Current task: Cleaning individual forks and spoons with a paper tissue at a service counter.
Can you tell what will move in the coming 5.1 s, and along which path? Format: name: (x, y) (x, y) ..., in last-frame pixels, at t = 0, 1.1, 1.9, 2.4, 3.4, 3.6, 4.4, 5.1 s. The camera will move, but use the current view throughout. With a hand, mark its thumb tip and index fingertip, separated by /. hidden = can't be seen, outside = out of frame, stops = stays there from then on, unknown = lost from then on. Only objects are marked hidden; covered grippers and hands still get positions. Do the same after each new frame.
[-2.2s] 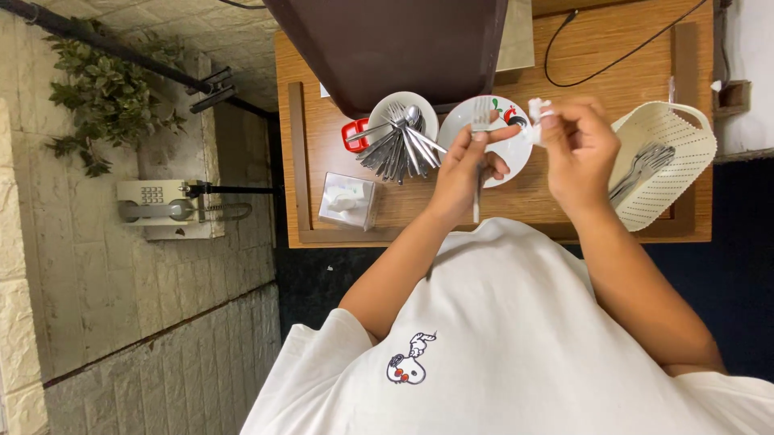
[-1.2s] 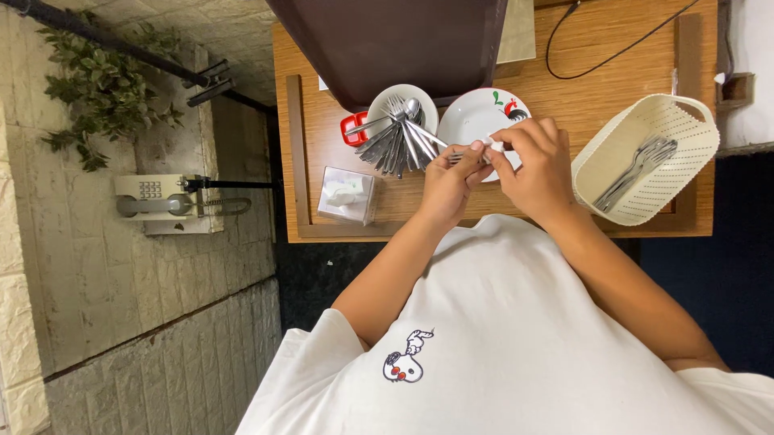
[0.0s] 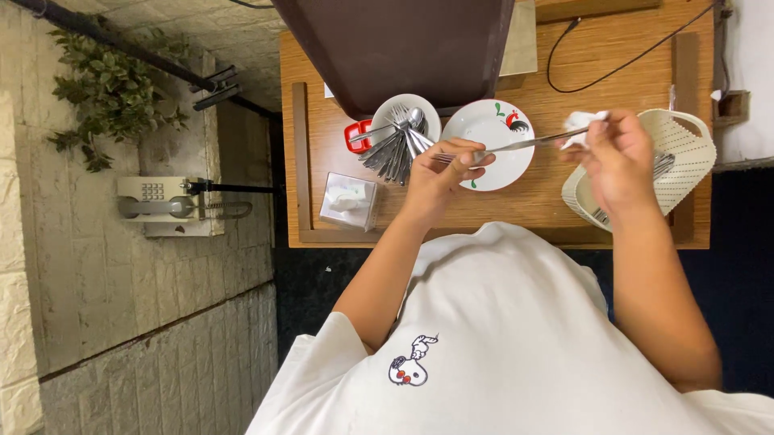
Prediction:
crumpled white paper tissue: (583, 127) (486, 173) (514, 145) (506, 159) (517, 137) (484, 151) (528, 129) (520, 151)
silver metal fork: (513, 146) (507, 146) (520, 145) (522, 143) (502, 145) (466, 138) (500, 152) (489, 131)
left hand: (468, 154)/(474, 157) (491, 188)/(497, 173) (499, 188)/(505, 171) (496, 185)/(500, 172) (493, 179)/(495, 160) (487, 161)/(478, 148) (481, 169)/(480, 157) (481, 160)/(491, 161)
right hand: (589, 124)/(590, 116) (489, 181)/(491, 168) (516, 150)/(525, 140) (511, 159)/(519, 151) (514, 138)/(520, 134) (493, 154)/(497, 148) (527, 138)/(537, 128) (522, 155)/(519, 153)

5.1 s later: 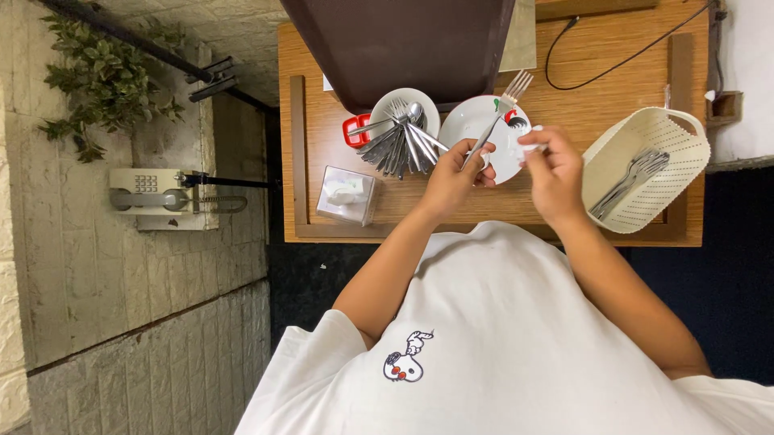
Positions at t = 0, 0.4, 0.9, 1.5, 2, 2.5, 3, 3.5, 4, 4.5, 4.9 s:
crumpled white paper tissue: (524, 141) (511, 164) (498, 165) (484, 166) (480, 136) (454, 151) (440, 171) (426, 129) (457, 130) (483, 161) (502, 182)
silver metal fork: (493, 122) (477, 127) (435, 114) (442, 135) (483, 165) (475, 165) (456, 197) (437, 172) (460, 157) (488, 180) (488, 178)
left hand: (484, 151)/(494, 152) (479, 156)/(479, 160) (438, 140)/(440, 143) (429, 155)/(445, 158) (459, 183)/(469, 188) (439, 185)/(449, 191) (420, 202)/(430, 209) (398, 178)/(407, 182) (431, 174)/(440, 172) (472, 142)/(464, 124) (479, 145)/(480, 141)
right hand: (526, 146)/(523, 143) (496, 157)/(499, 162) (445, 202)/(451, 212) (487, 175)/(479, 154) (481, 144)/(481, 133) (456, 160)/(455, 147) (440, 182)/(441, 170) (427, 133)/(430, 126) (456, 133)/(463, 129) (482, 167)/(488, 157) (505, 186)/(510, 177)

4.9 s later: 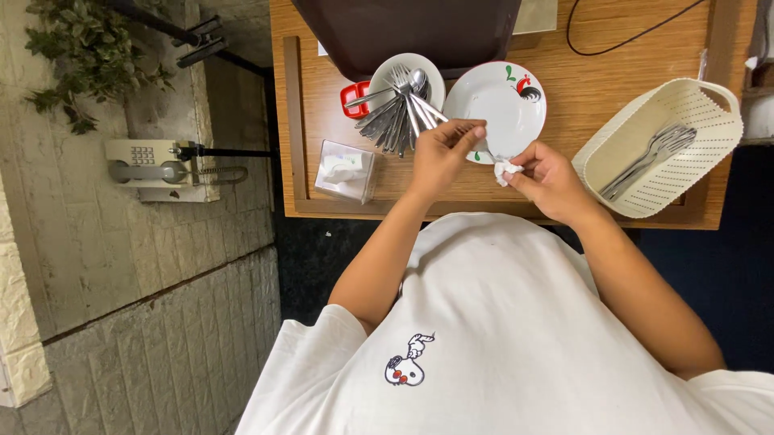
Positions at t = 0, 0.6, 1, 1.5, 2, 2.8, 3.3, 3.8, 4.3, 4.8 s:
crumpled white paper tissue: (505, 170) (518, 160) (603, 192) (638, 163) (522, 147) (422, 121) (493, 147) (468, 122) (494, 114) (486, 102)
silver metal fork: (493, 158) (506, 153) (547, 165) (627, 139) stops
silver metal fork: hidden hidden hidden hidden hidden (401, 105) (430, 140) (464, 149) (464, 157) (459, 140)
left hand: (481, 131)/(483, 125) (502, 134)/(506, 124) (576, 134)/(571, 119) (658, 143)/(665, 116) (435, 126)/(434, 118) (396, 136)/(401, 135) (433, 130)/(446, 128) (469, 146)/(475, 114) (469, 152)/(480, 128) (475, 127)/(477, 103)
right hand: (509, 175)/(514, 164) (521, 166)/(512, 157) (604, 192)/(603, 188) (629, 161)/(637, 157) (516, 146)/(514, 141) (403, 120)/(412, 122) (490, 155)/(495, 136) (478, 141)/(466, 126) (484, 118)/(478, 109) (499, 100)/(502, 89)

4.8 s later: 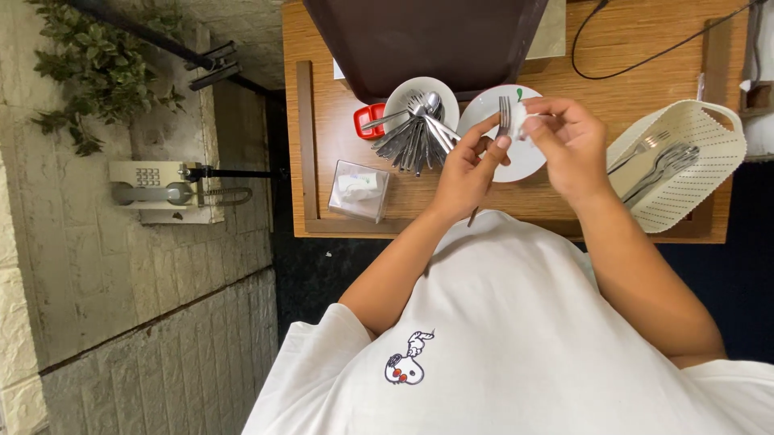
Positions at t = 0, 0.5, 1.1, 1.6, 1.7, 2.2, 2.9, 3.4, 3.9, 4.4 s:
crumpled white paper tissue: (521, 120) (504, 130) (526, 125) (508, 146) (500, 168) (497, 160) (495, 169) (526, 153) (505, 163) (521, 131)
silver metal fork: (492, 157) (493, 156) (497, 170) (493, 176) (490, 172) (488, 158) (480, 134) (499, 146) (499, 151) (511, 168)
left hand: (511, 144)/(509, 121) (504, 168)/(507, 117) (497, 187)/(528, 137) (497, 177)/(527, 133) (481, 150)/(523, 124) (452, 119)/(514, 101) (443, 99)/(494, 77) (497, 110)/(500, 93) (481, 104)/(516, 88) (496, 113)/(535, 105)
right hand: (535, 118)/(537, 107) (508, 134)/(506, 122) (520, 126)/(521, 120) (500, 154)/(501, 142) (492, 165)/(495, 153) (485, 169)/(489, 157) (481, 168)/(488, 160) (518, 155)/(521, 145) (495, 157)/(499, 149) (509, 134)/(515, 128)

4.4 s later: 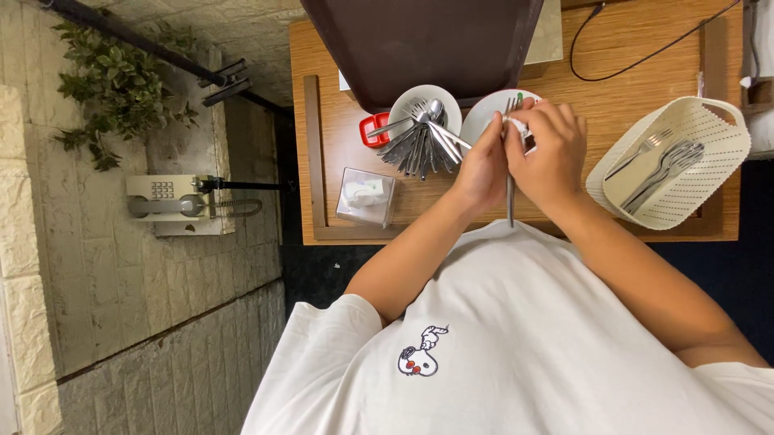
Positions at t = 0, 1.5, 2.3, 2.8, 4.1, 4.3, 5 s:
crumpled white paper tissue: (516, 124) (494, 145) (501, 163) (510, 162) (514, 149) (523, 158) (543, 159)
silver metal fork: (509, 163) (486, 150) (482, 157) (488, 154) (509, 150) (509, 161) (506, 152)
left hand: (492, 110)/(530, 100) (460, 103)/(479, 104) (465, 98)/(484, 102) (469, 115)/(481, 113) (494, 142)/(486, 147) (497, 147)/(489, 151) (486, 133)/(477, 138)
right hand: (505, 128)/(510, 122) (487, 145)/(494, 137) (488, 170)/(486, 163) (494, 166)/(490, 161) (504, 154)/(496, 149) (515, 166)/(511, 163) (531, 162)/(530, 162)

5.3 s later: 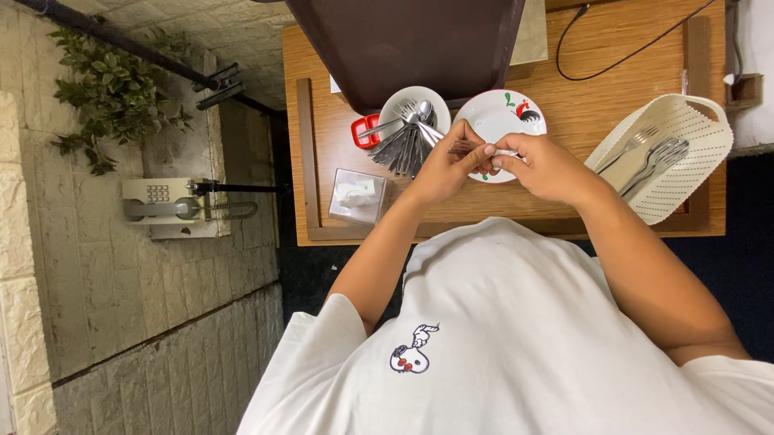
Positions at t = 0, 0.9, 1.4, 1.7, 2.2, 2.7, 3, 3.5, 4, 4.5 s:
crumpled white paper tissue: (507, 155) (528, 151) (540, 126) (545, 115) (572, 104) (663, 151) (678, 161) (658, 157) (569, 135) hidden
silver metal fork: (501, 153) (501, 145) (495, 138) (517, 160) (527, 157) (640, 160) (667, 168) hidden hidden hidden
left hand: (488, 148)/(481, 150) (477, 124)/(478, 125) (500, 146)/(507, 123) (517, 164)/(527, 138) (529, 161)/(536, 147) (640, 163)/(646, 144) (661, 175)/(670, 155) (643, 181)/(637, 156) (545, 155)/(545, 149) (418, 138)/(414, 134)
right hand: (496, 161)/(492, 162) (513, 159)/(511, 166) (524, 133)/(533, 119) (536, 115)/(538, 107) (568, 115)/(572, 108) (675, 142)/(674, 141) (678, 151)/(681, 151) (664, 145)/(663, 148) (563, 119)/(560, 115) (439, 141)/(453, 139)

